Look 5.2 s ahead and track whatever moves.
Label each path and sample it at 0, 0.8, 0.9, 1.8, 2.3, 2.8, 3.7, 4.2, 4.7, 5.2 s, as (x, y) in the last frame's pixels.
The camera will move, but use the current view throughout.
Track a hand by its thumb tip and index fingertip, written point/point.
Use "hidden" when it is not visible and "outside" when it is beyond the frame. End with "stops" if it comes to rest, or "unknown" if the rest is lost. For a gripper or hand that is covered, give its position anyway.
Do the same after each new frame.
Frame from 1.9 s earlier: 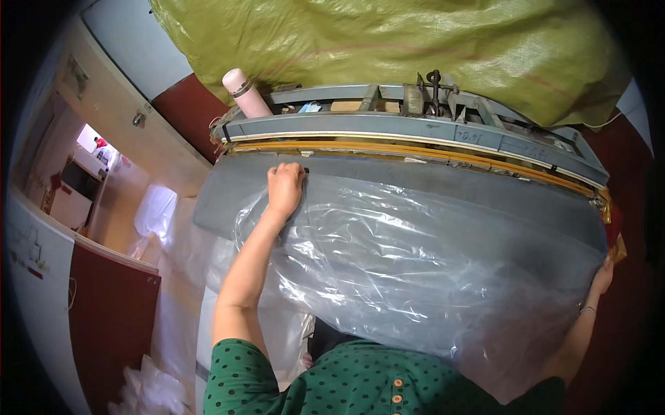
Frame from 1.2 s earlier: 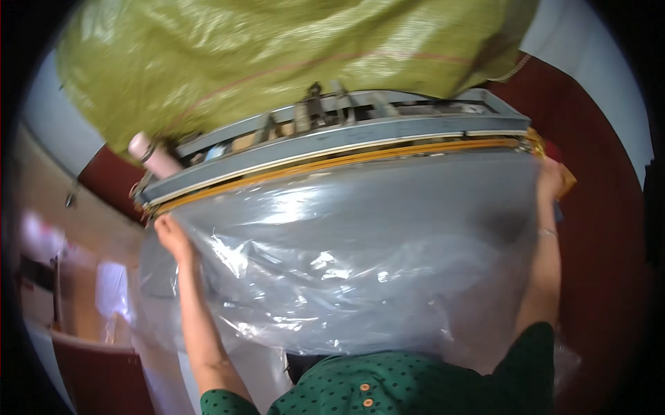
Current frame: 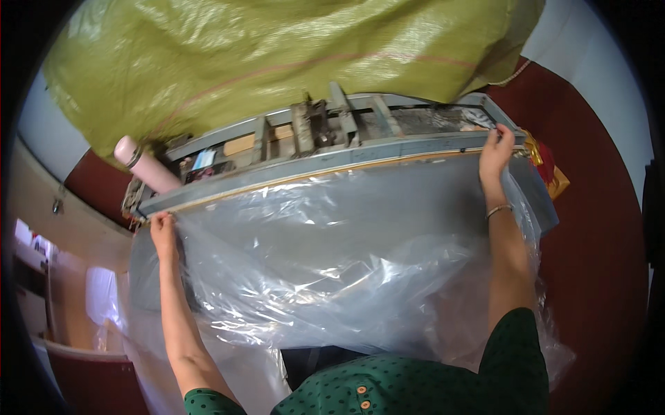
clear plastic sheet: (343, 265) (347, 283) (386, 274) (370, 309) (366, 302) (351, 317) (300, 312) (308, 314) (327, 326) (307, 317)
left hand: (168, 216)/(167, 215) (175, 289)/(159, 276) (210, 294)/(198, 278) (143, 313)/(154, 295) (245, 306)/(248, 296) (309, 344)/(313, 333) (172, 359)/(163, 341) (178, 298)/(173, 294) outside (162, 275)/(159, 274)
right hand: (496, 130)/(500, 127) (442, 190)/(447, 192) (511, 192)/(515, 194) (540, 193)/(543, 196) (534, 189)/(539, 192) (535, 189)/(539, 190) (537, 186)/(538, 187) (536, 186)/(539, 187) (537, 188)/(541, 192) (544, 188)/(542, 192)

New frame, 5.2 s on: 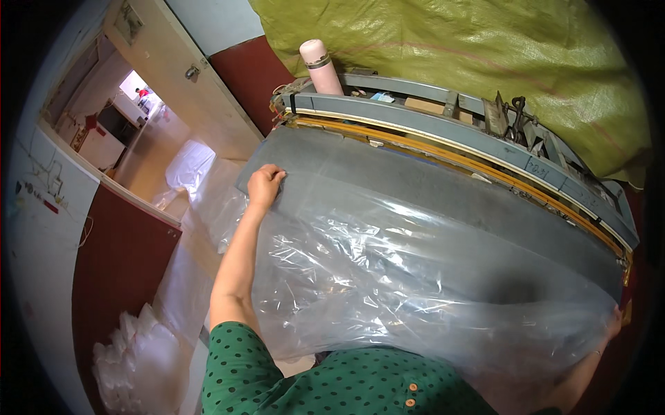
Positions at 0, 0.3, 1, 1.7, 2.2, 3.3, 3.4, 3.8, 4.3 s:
clear plastic sheet: (395, 285) (397, 285) (465, 276) (465, 259) (456, 254) (421, 278) (415, 278) (439, 283) (486, 291)
left hand: (282, 175)/(279, 173) (292, 178)/(288, 171) (255, 121)/(258, 123) (283, 122)/(281, 126) (273, 122)/(272, 124) (325, 157)/(319, 161) (321, 158)/(316, 158) (294, 225)/(277, 196) (478, 260)/(488, 253)
right hand: (617, 303)/(613, 306) (625, 325)/(622, 325) (637, 291)/(634, 297) (617, 250)/(616, 258) (623, 258)/(624, 260) (452, 189)/(463, 176) (445, 184)/(453, 187) (596, 282)/(598, 288) (610, 295)/(610, 302)

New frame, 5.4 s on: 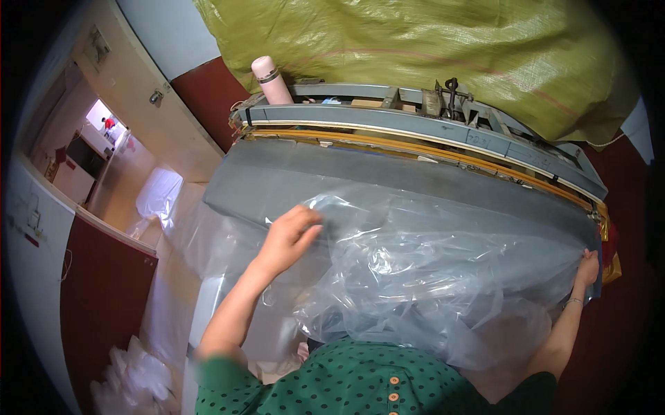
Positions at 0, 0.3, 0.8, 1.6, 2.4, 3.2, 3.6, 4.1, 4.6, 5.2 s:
clear plastic sheet: (416, 280) (411, 270) (395, 270) (408, 267) (432, 240) (414, 239) (421, 251) (365, 223) (338, 213) (328, 213)
left hand: (315, 234)/(314, 217) (304, 199)/(280, 172) (268, 181)/(263, 177) (278, 165)/(275, 165) (261, 135)/(259, 141) (254, 140)/(253, 141) (298, 157)/(294, 161) (309, 151)/(305, 157) stops
right hand: (588, 250)/(591, 256) (588, 248)/(590, 253) (589, 248)/(591, 254) (607, 258)/(607, 260) (581, 202)/(582, 208) (586, 210)/(589, 211) (607, 250)/(611, 250) (364, 95)/(365, 88) (332, 118)/(330, 107) (316, 113)/(314, 108)

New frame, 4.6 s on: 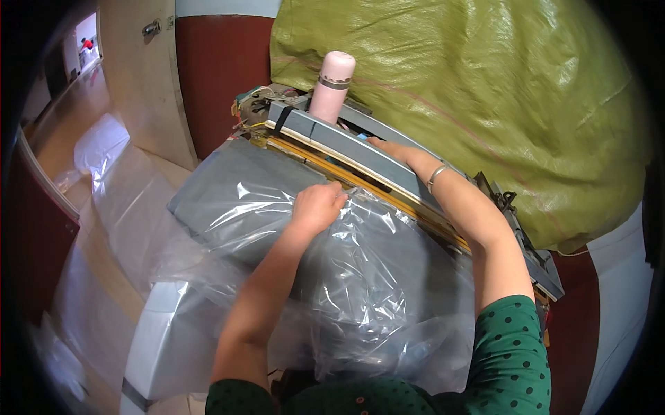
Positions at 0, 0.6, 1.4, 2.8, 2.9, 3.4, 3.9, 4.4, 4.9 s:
clear plastic sheet: (359, 280) (348, 278) (351, 277) (350, 280) (348, 281) (333, 282) (342, 287) (339, 289) (340, 292)
right hand: (368, 160)/(365, 144) (359, 150)/(352, 138) (357, 156)/(347, 143) (362, 153)/(356, 136) (360, 151)/(353, 135) (377, 144)/(371, 150) (386, 150)/(381, 154) stops

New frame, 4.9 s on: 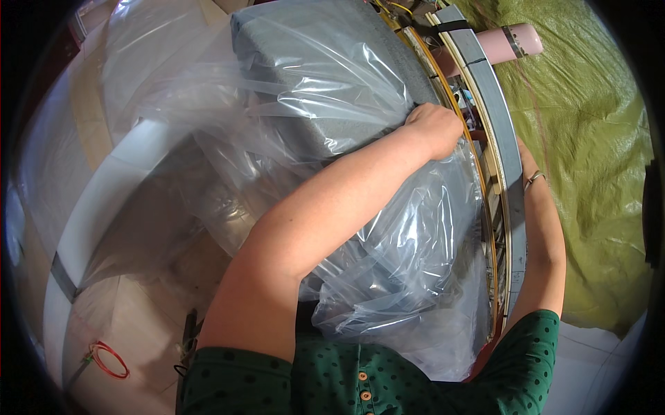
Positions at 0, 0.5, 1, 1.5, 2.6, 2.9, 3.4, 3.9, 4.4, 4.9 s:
clear plastic sheet: (374, 228) (372, 226) (381, 219) (398, 276) (400, 286) (383, 291) (420, 335) (413, 336) (404, 323) (390, 318)
left hand: (451, 139)/(443, 136) (450, 137)/(442, 133) (457, 128)/(442, 121) (448, 179)/(445, 171) (385, 147)/(384, 100) (365, 122)/(355, 99) (476, 180)/(467, 166) (419, 387)/(418, 382) (381, 372)/(385, 363) (359, 320)/(361, 312)
right hand: (491, 126)/(481, 121) (486, 120)/(478, 113) (493, 156)/(502, 143) (469, 185)/(464, 179) (484, 279)/(482, 275) (462, 353)/(461, 354) (471, 351)/(467, 354) (476, 350)/(471, 352) (475, 347)/(471, 347) (476, 344)/(471, 346)

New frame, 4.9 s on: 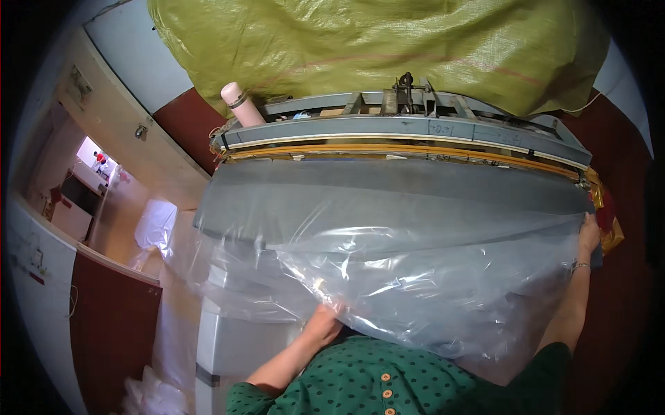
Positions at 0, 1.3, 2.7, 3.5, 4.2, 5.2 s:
clear plastic sheet: (405, 280) (400, 264) (430, 228) (409, 229) (409, 260) (370, 254)
left hand: (328, 293)/(332, 288) (311, 184)/(308, 188) (278, 147)/(277, 153) (277, 154)/(275, 155) (239, 229)/(237, 220) (197, 189)/(192, 189)
right hand: (587, 211)/(588, 218) (593, 220)/(594, 225) (568, 174)/(568, 179) (572, 162)/(576, 161) (532, 216)/(537, 219) (557, 227)/(562, 235)

